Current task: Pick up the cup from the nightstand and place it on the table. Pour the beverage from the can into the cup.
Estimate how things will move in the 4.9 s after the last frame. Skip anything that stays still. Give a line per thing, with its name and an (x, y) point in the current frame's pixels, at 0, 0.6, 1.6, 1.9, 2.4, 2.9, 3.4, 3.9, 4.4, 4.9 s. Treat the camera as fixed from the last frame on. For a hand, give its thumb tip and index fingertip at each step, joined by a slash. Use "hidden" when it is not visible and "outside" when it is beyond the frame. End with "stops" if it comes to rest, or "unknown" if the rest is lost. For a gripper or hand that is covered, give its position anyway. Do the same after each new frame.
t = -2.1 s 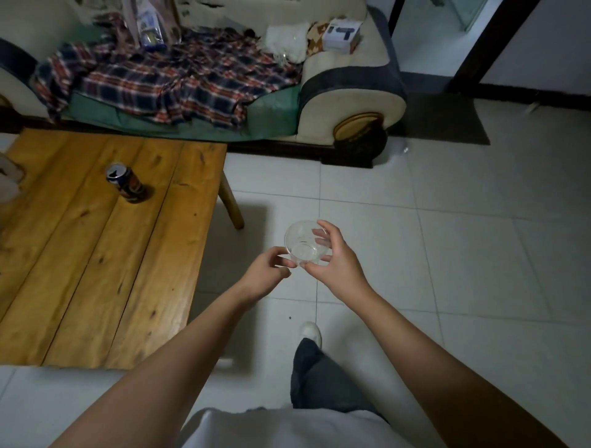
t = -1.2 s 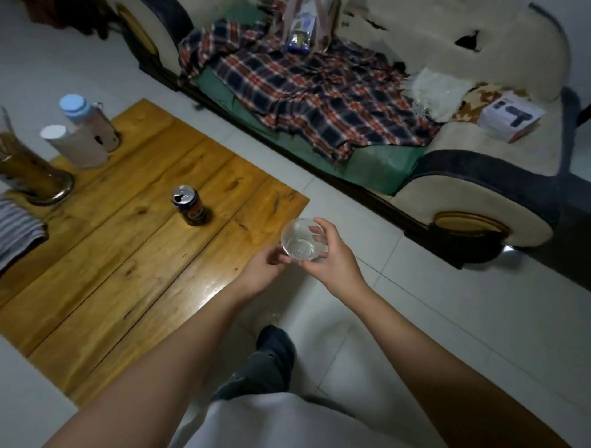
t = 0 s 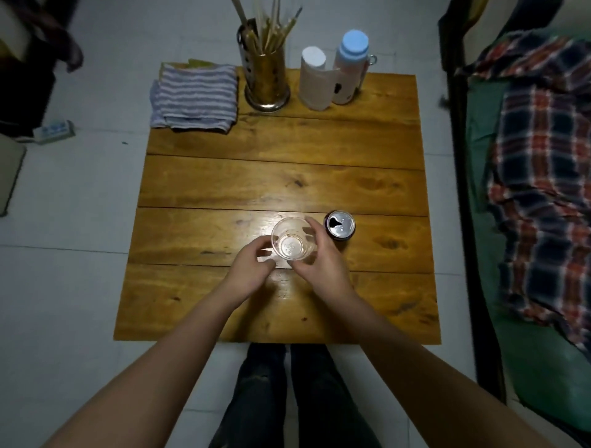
clear plastic cup: (292, 240) (282, 230) (282, 231) (283, 229) (283, 216) (287, 194) (306, 212) (311, 214) (309, 212) (306, 212)
blue beverage can: (339, 227) (339, 227) (339, 227) (338, 229) (343, 224) (373, 199) (398, 197) (410, 172) (404, 156) (405, 154)
left hand: (273, 262)/(282, 240) (266, 250)/(273, 228) (289, 253)/(269, 223) (295, 245)/(274, 215) (294, 232)/(277, 201) (300, 215)/(280, 175) (318, 239)/(303, 179) (323, 240)/(307, 176) (324, 237)/(308, 172) (323, 237)/(302, 172)
right hand: (287, 262)/(303, 218) (287, 250)/(292, 215) (325, 252)/(353, 224) (321, 241)/(349, 215) (325, 235)/(352, 210) (346, 220)/(385, 180) (370, 231)/(409, 152) (395, 211)/(425, 115) (390, 198)/(405, 94) (389, 193)/(394, 91)

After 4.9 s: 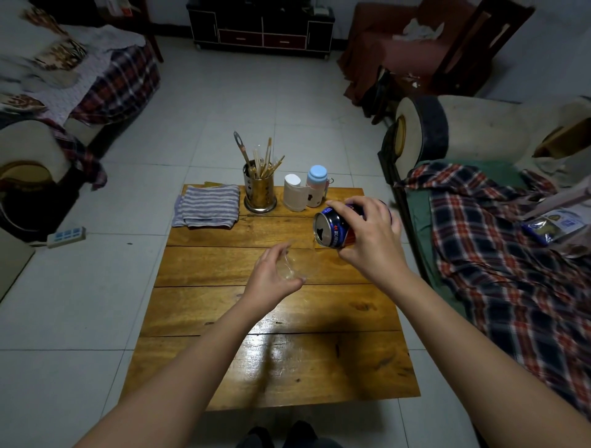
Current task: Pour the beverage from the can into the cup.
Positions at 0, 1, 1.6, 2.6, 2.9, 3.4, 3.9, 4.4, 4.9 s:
right hand: (339, 246)/(332, 198) (336, 242)/(324, 196) (338, 244)/(323, 198) (339, 242)/(322, 197) (338, 242)/(321, 198) stops

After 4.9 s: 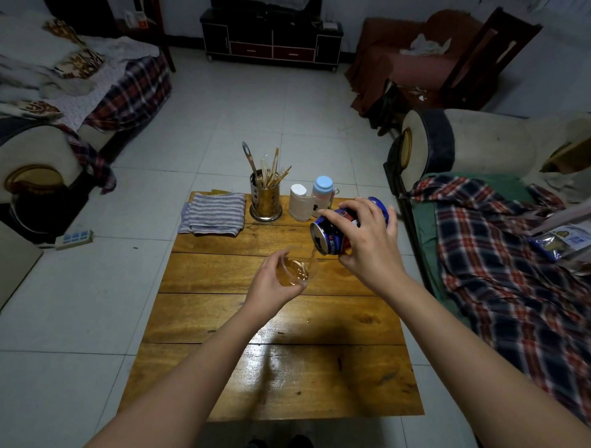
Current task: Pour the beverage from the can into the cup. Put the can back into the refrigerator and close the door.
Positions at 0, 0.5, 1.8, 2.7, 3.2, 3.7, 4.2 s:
clear plastic cup: (295, 270) (291, 267) (279, 271) (278, 280) (280, 279) (280, 279) hidden
blue beverage can: (345, 228) (344, 236) (344, 263) (332, 275) (335, 268) (327, 238) (295, 254)
left hand: (308, 282)/(289, 247) (304, 279)/(284, 246) (289, 284)/(270, 264) (288, 293)/(270, 275) (279, 295)/(259, 277) (270, 259)/(282, 264) (256, 265)/(278, 273)
right hand: (339, 249)/(324, 207) (339, 255)/(335, 208) (330, 277)/(347, 244) (320, 289)/(336, 262) (324, 281)/(339, 254) (316, 254)/(332, 216) (288, 273)/(294, 227)

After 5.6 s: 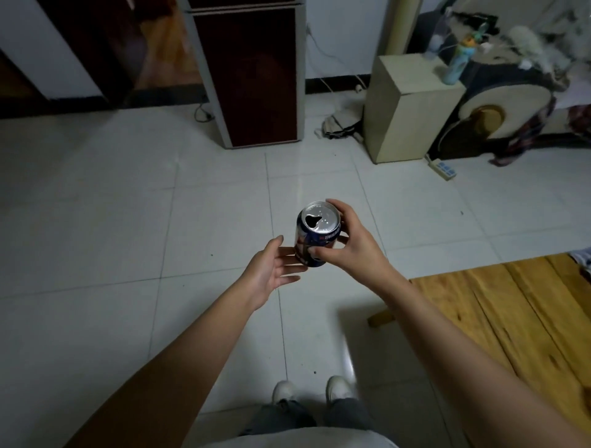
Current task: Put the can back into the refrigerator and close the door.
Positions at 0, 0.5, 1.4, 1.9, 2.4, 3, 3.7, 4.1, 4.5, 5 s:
blue beverage can: (317, 234) (251, 199) (208, 80) (160, 36) (146, 10) outside outside outside outside outside
maroon upper refrigerator door: (242, 3) (242, 3) (242, 3) (242, 3) (242, 3) (242, 3) (242, 3) (242, 3) (242, 3) outside
left hand: (283, 237)/(302, 252) (227, 212)/(246, 222) (193, 102)/(210, 113) (150, 57)/(165, 67) (139, 30)/(154, 45) (153, 9)/(163, 20) outside/(173, 3) outside (172, 0)/(173, 2) outside
right hand: (308, 251)/(322, 201) (245, 214)/(254, 173) (206, 91)/(209, 65) (158, 45)/(163, 25) (143, 17)/outside outside outside outside outside outside

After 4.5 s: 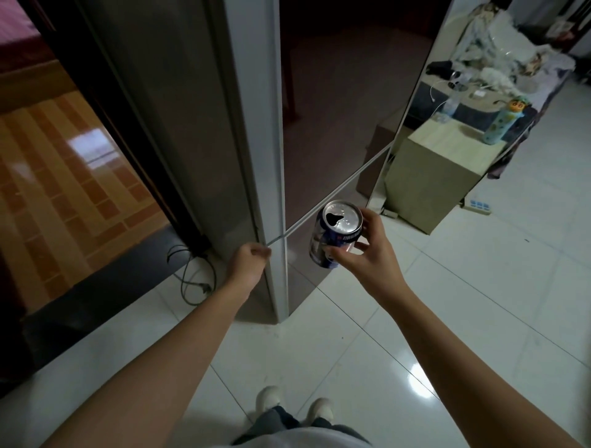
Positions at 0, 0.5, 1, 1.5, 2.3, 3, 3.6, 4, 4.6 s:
blue beverage can: (335, 234) (331, 229) (349, 243) (423, 280) (566, 333) outside outside outside outside
maroon upper refrigerator door: (342, 92) (338, 90) (346, 92) (396, 124) (515, 154) (571, 144) (575, 134) (590, 110) outside
left hand: (270, 251)/(269, 252) (269, 218)/(261, 223) (276, 220)/(268, 227) (344, 270)/(333, 266) (451, 312)/(450, 286) (461, 267)/(459, 225) (455, 258)/(487, 217) (483, 241)/(520, 209) (511, 218)/(567, 198)
right hand: (324, 250)/(346, 209) (320, 244)/(343, 205) (336, 258)/(364, 217) (409, 297)/(437, 253) (545, 346)/outside (587, 347)/outside outside outside outside

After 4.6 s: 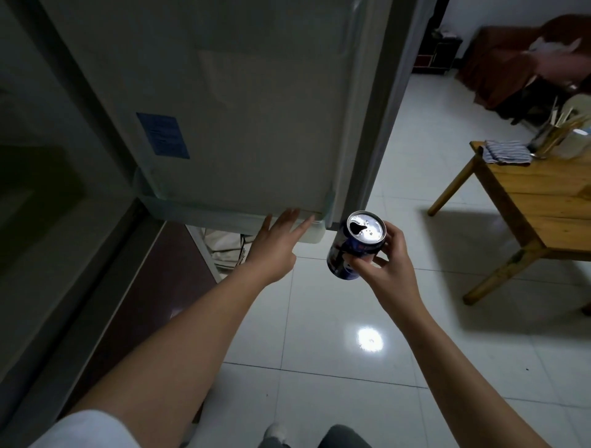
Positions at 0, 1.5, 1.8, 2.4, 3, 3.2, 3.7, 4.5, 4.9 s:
blue beverage can: (356, 245) (369, 162) (340, 156) (323, 130) (319, 142) (319, 149) (323, 156) (323, 180) (332, 214)
maroon upper refrigerator door: (249, 111) (257, 71) (257, 71) (257, 71) (257, 71) (257, 71) (259, 76) (252, 88) (252, 88)
left hand: (284, 247)/(310, 209) (307, 220)/(306, 178) (322, 211)/(300, 177) (316, 187)/(295, 163) (320, 188)/(295, 169) (320, 192)/(295, 176) (322, 199)/(296, 187) (312, 211)/(273, 184) (295, 229)/(279, 217)
right hand: (348, 260)/(369, 222) (332, 202)/(344, 163) (314, 192)/(325, 156) (313, 168)/(316, 146) (354, 175)/(354, 160) (364, 177)/(372, 162) (357, 179)/(373, 148) (364, 192)/(373, 163) (378, 189)/(390, 159)

